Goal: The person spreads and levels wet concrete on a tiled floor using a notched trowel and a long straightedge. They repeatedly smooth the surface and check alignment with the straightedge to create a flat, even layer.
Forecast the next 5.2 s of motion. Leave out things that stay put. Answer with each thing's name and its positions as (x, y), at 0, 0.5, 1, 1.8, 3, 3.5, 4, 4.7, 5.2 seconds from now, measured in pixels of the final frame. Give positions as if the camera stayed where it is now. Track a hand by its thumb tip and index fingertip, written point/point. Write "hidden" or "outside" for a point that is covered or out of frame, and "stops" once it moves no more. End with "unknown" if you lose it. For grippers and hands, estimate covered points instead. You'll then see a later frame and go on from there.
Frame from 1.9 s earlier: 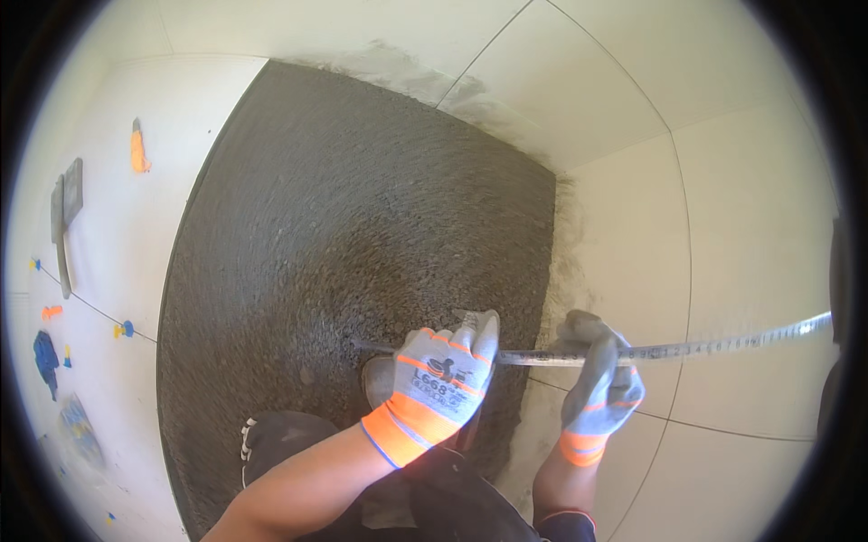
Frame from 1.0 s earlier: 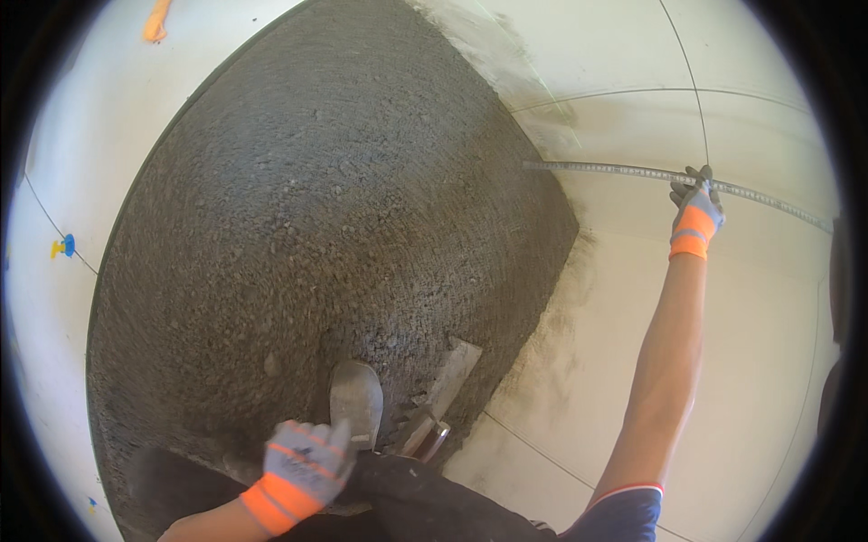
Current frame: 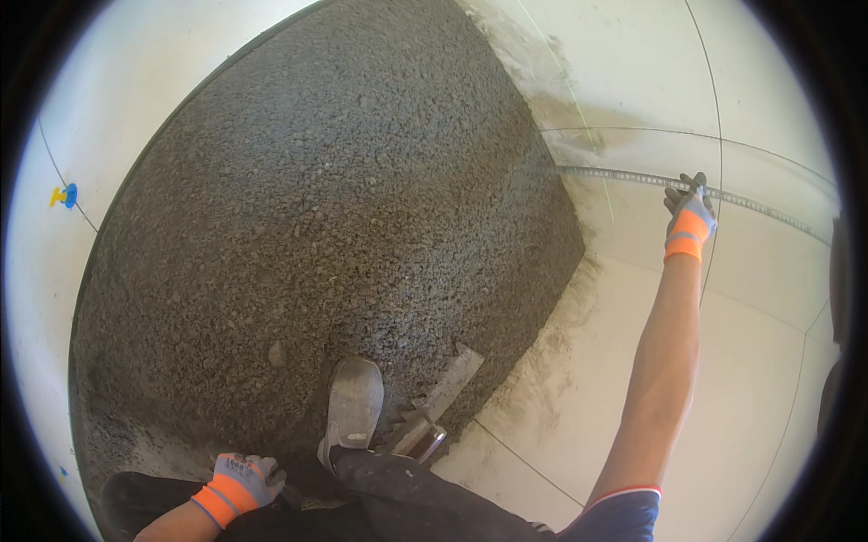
long steel ruler: (698, 188) (689, 152) (682, 154) (690, 259) (169, 189) (94, 165) (140, 123) (135, 117) (66, 166)
notched trowel: (437, 404) (437, 404) (437, 404) (437, 404) (437, 404) (435, 396) (549, 203) (456, 271) (468, 242)
left hand: (284, 482)/(268, 475) (285, 478)/(268, 472) (284, 477)/(268, 468) (270, 486)/(257, 473) (274, 455)/(256, 366) (225, 419)/(238, 394) (228, 396)/(241, 372) (253, 391)/(253, 371) (234, 415)/(242, 383)
right hand: (699, 174)/(682, 176) (705, 145)/(690, 139) (698, 144)/(681, 140) (692, 250)/(682, 251) (244, 431)/(267, 398) (426, 415)/(415, 414) (518, 224)/(525, 230) (444, 313)/(454, 307) (437, 285)/(455, 288)

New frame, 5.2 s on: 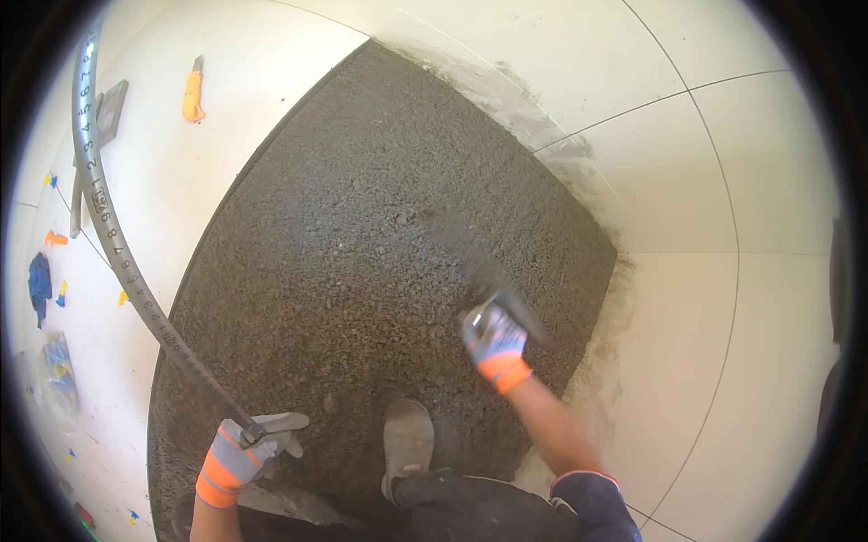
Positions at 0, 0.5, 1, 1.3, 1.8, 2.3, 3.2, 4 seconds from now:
long steel ruler: (132, 282) (132, 267) (157, 258) (167, 264) (165, 265) (177, 252) (182, 255) (222, 315)
notched trowel: (486, 278) (481, 246) (516, 290) (482, 313) (593, 356) (573, 364) (581, 344) (493, 473)
left hand: (284, 445)/(293, 423) (290, 448)/(296, 424) (295, 449)/(301, 428) (299, 444)/(303, 424) (288, 431)/(293, 416) (288, 425)/(294, 412) (298, 434)/(305, 412) (334, 477)/(346, 432)
right hand: (465, 323)/(483, 322) (474, 290)/(471, 285) (476, 315)/(497, 323) (450, 354)/(466, 352) (571, 337)/(568, 353) (546, 354)/(553, 369) (547, 338)/(558, 352) (454, 478)/(469, 477)

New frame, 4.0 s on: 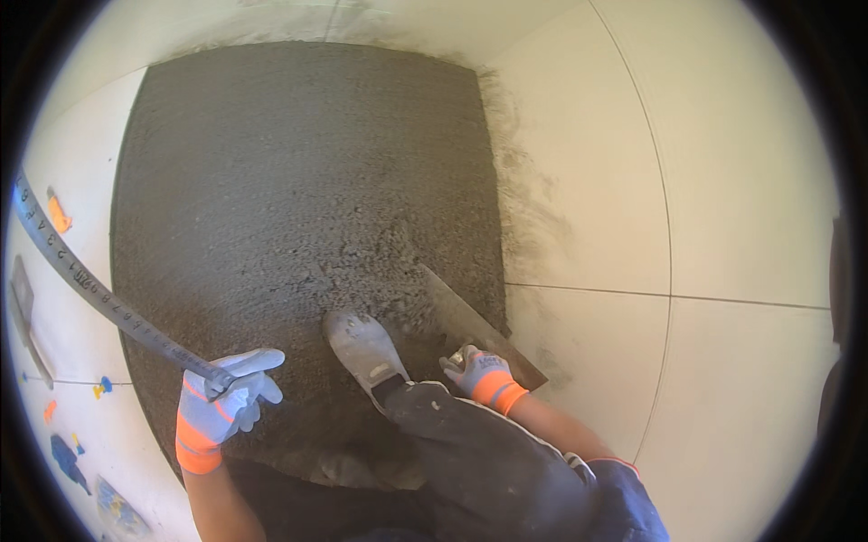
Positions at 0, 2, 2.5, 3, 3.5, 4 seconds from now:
long steel ruler: (115, 312) (396, 232) (385, 221) (400, 244) (336, 275) (208, 450)
notched trowel: (477, 333) (557, 412) (543, 441) (557, 468) (565, 430) (541, 321)
left hand: (249, 394)/(268, 358) (429, 359)/(422, 325) (417, 353)/(420, 323) (433, 358)/(441, 329) (449, 402)/(431, 334) (357, 480)/(342, 429)
right hand: (443, 359)/(463, 352) (524, 440)/(532, 443) (516, 456)/(520, 457) (513, 472)/(510, 471) (529, 444)/(539, 441) (503, 319)/(514, 323)

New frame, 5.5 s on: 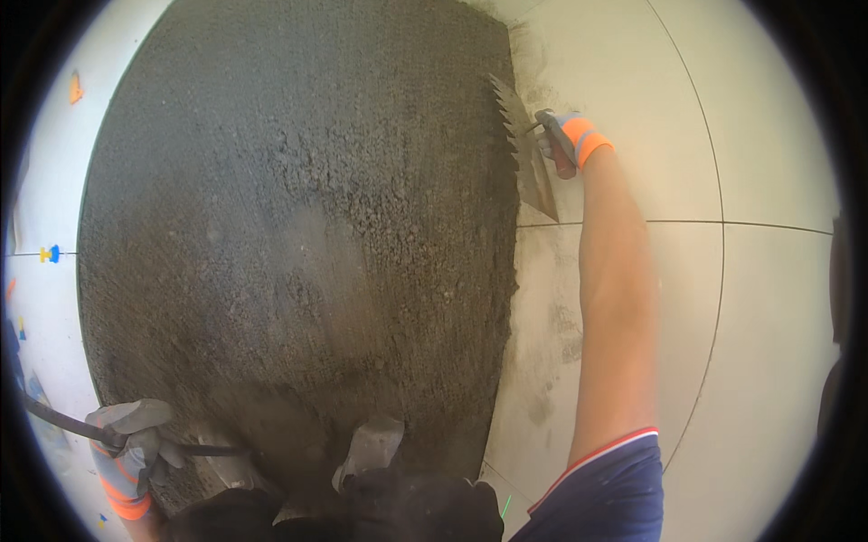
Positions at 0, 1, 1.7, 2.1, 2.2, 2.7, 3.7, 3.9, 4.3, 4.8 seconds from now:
long steel ruler: (84, 430) (65, 419) (66, 415) (65, 410) (61, 405) (65, 452) (64, 421) (53, 405) (51, 434) (54, 402)
notched trowel: (526, 149) (488, 314) (539, 337) (505, 437) (498, 455) (513, 215) (492, 415) (513, 414) (408, 223) (443, 266)
left hand: (140, 439)/(148, 406) (99, 438)/(105, 379) (107, 444)/(116, 380) (101, 439)/(116, 379) (101, 438)/(118, 377) (110, 470)/(120, 419) (112, 453)/(136, 400) (108, 444)/(130, 386) (96, 454)/(109, 399) (92, 432)/(103, 373)
right hand: (535, 126)/(540, 136) (439, 335)/(452, 343) (498, 358)/(517, 355) (479, 453)/(491, 443) (463, 470)/(481, 463) (466, 224)/(468, 227) (449, 438)/(456, 428) (477, 448)/(494, 431) (375, 227)/(386, 215) (442, 321)/(444, 313)

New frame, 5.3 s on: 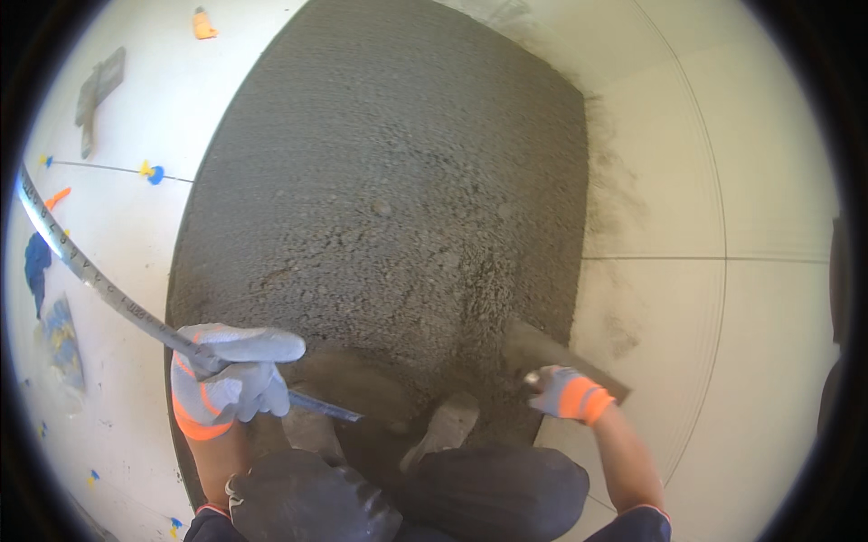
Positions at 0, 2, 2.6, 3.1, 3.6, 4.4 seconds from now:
long steel ruler: (142, 320) (111, 429) (112, 352) (125, 371) (146, 354) (184, 347)
notched trowel: (560, 366) (443, 335) (476, 321) (521, 290) (572, 276) (540, 363)
left hand: (228, 391)/(271, 343) (205, 467)/(210, 419) (218, 424)/(237, 375) (220, 426)/(237, 391) (234, 423)/(265, 384) (270, 417)/(296, 375)
right hand: (536, 392)/(541, 384) (409, 381)/(423, 370) (427, 353)/(429, 341) (502, 322)/(503, 302) (551, 301)/(552, 297) (508, 390)/(513, 386)

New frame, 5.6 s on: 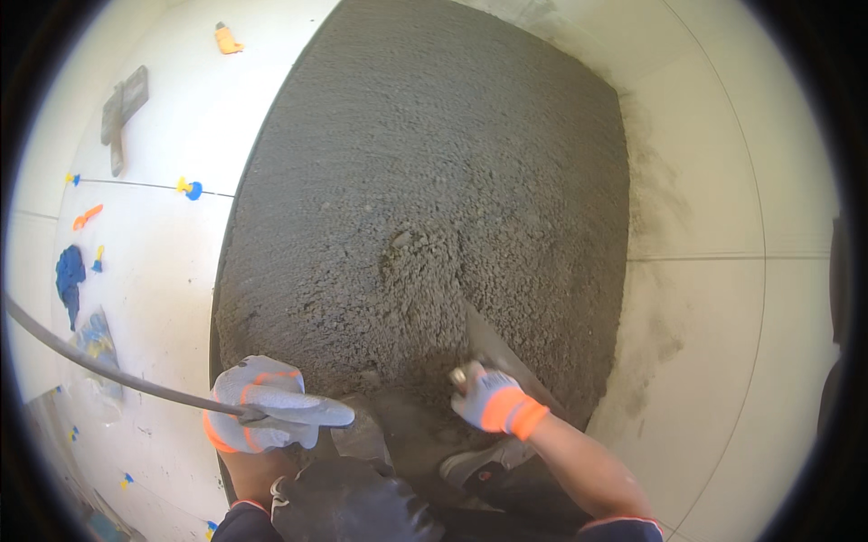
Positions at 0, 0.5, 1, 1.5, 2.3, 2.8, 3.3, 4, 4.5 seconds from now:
long steel ruler: (170, 394) (170, 375) (156, 374) (176, 409) hidden hidden outside outside outside
notched trowel: (509, 366) (494, 369) (497, 214) (550, 178) (525, 234) (567, 167) (620, 204) (424, 188) (388, 187)
left hand: (289, 454)/(307, 414) (284, 435)/(305, 402) (275, 435)/(299, 394) (261, 443)/(249, 408) outside outside/(314, 501) outside/(242, 531) outside outside
right hand: (456, 394)/(467, 382) (455, 405)/(469, 399) (495, 274)/(496, 283) (524, 205)/(528, 210) (494, 263)/(499, 258) (553, 148)/(551, 156) (593, 176)/(595, 178) (423, 243)/(437, 226) (417, 221)/(411, 203)

